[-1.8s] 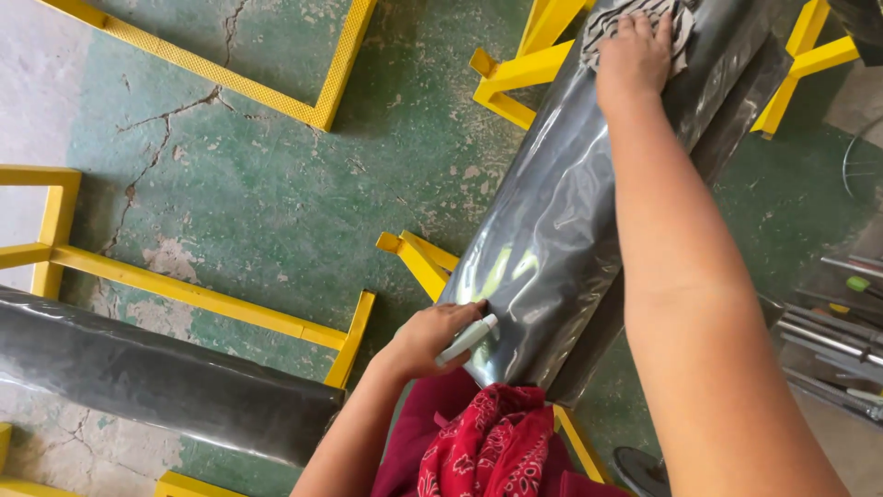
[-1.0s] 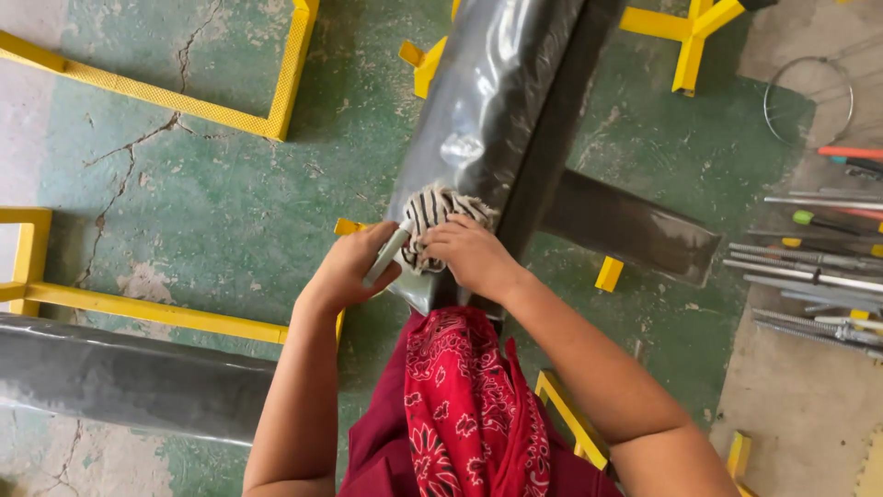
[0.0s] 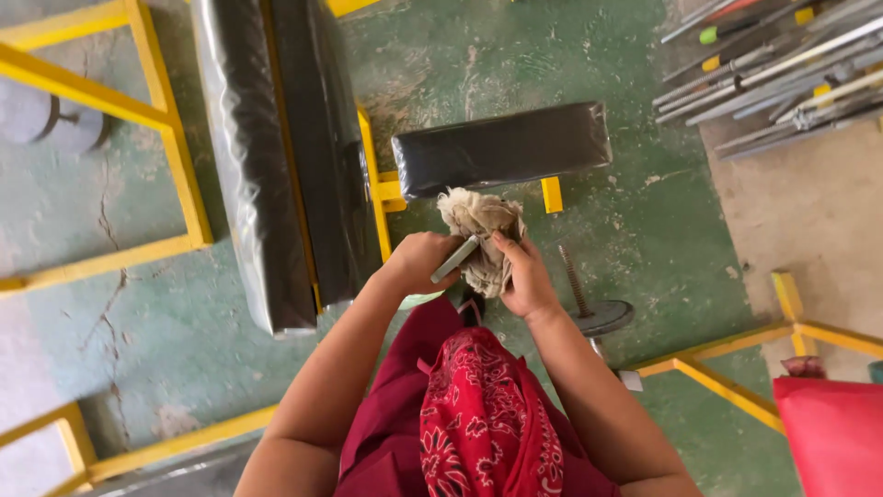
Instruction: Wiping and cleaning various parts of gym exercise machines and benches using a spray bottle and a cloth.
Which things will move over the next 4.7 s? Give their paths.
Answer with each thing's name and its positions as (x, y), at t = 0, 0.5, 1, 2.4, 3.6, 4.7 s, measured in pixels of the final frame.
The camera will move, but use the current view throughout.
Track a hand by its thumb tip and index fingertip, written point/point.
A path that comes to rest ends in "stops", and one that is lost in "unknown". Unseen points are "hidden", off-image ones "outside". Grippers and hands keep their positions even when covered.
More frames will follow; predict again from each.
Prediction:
pale green spray bottle: (448, 266) (398, 134) (390, 105) (403, 110) (490, 124) (602, 96)
striped cleaning cloth: (483, 235) (506, 212) (519, 136) (521, 141) (599, 133) (648, 121)
left hand: (457, 274)/(459, 250) (414, 135)/(412, 111) (404, 102)/(396, 87) (413, 111)/(405, 95) (499, 129)/(502, 109) (605, 113)/(628, 108)
right hand: (499, 234)/(488, 215) (516, 204)/(511, 205) (500, 151)/(504, 131) (511, 143)/(515, 154) (575, 152)/(586, 127) (652, 132)/(635, 118)

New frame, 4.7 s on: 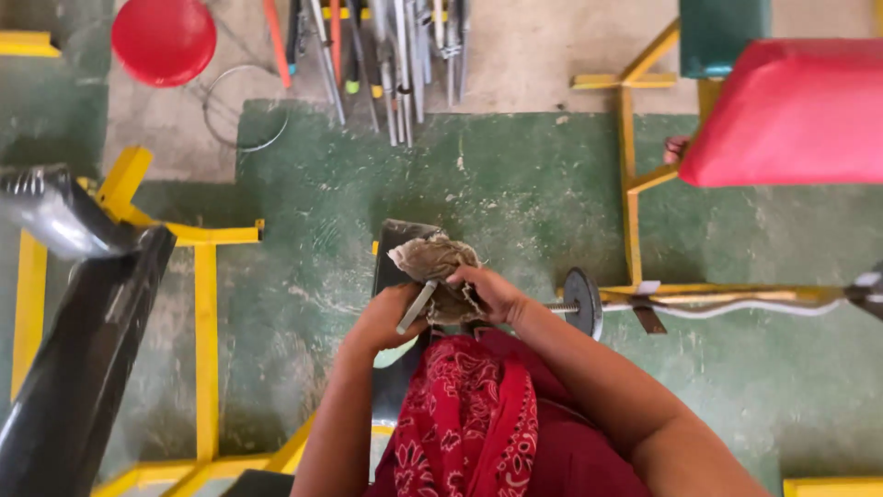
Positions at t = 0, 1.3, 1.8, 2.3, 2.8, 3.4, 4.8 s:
pale green spray bottle: (411, 315) (721, 50) (778, 39) (772, 47) (774, 57) (770, 35) (756, 31)
striped cleaning cloth: (441, 272) (849, 28) outside outside outside (833, 83) (742, 153)
left hand: (427, 319)/(427, 293) (712, 64)/(746, 42) (781, 57)/(810, 39) (769, 60)/(802, 47) (766, 56)/(790, 51) (778, 46)/(805, 42) (761, 41)/(798, 45)
right hand: (453, 275)/(435, 278) (802, 39)/(834, 14) (835, 59)/(851, 41) (870, 48)/outside outside (792, 88)/(830, 76) (724, 138)/(734, 143)

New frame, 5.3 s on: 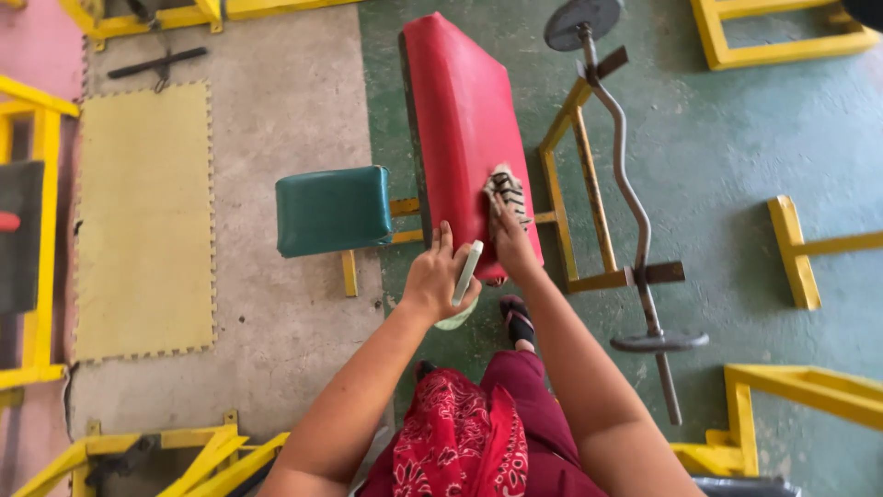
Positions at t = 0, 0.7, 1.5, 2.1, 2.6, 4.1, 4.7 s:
pale green spray bottle: (464, 287) (480, 275) (484, 296) (506, 234) (474, 105) (485, 123) (486, 103)
striped cleaning cloth: (506, 197) (526, 155) (518, 243) (497, 177) (477, 63) (506, 177) (502, 73)
left hand: (473, 278)/(467, 242) (486, 265)/(471, 240) (495, 282)/(476, 259) (513, 211)/(508, 196) (474, 90)/(467, 65) (494, 109)/(477, 87) (492, 92)/(486, 73)
right hand: (494, 219)/(492, 194) (518, 174)/(509, 160) (512, 263)/(505, 255) (484, 223)/(481, 187) (472, 91)/(465, 62) (496, 208)/(493, 177) (498, 96)/(495, 72)

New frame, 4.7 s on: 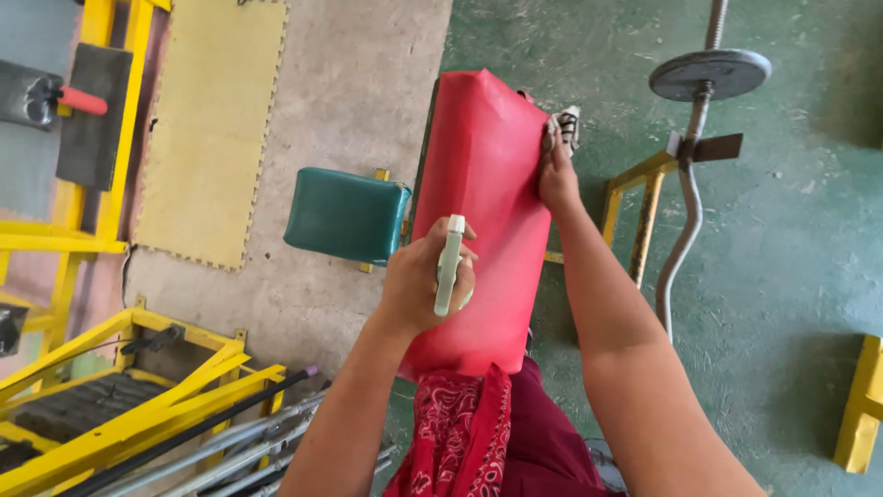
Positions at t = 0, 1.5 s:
pale green spray bottle: (451, 272) (330, 387)
striped cleaning cloth: (563, 133) (420, 344)
left hand: (466, 257)/(464, 235) (342, 377)/(345, 356)
right hand: (549, 158)/(555, 128) (405, 374)/(405, 348)

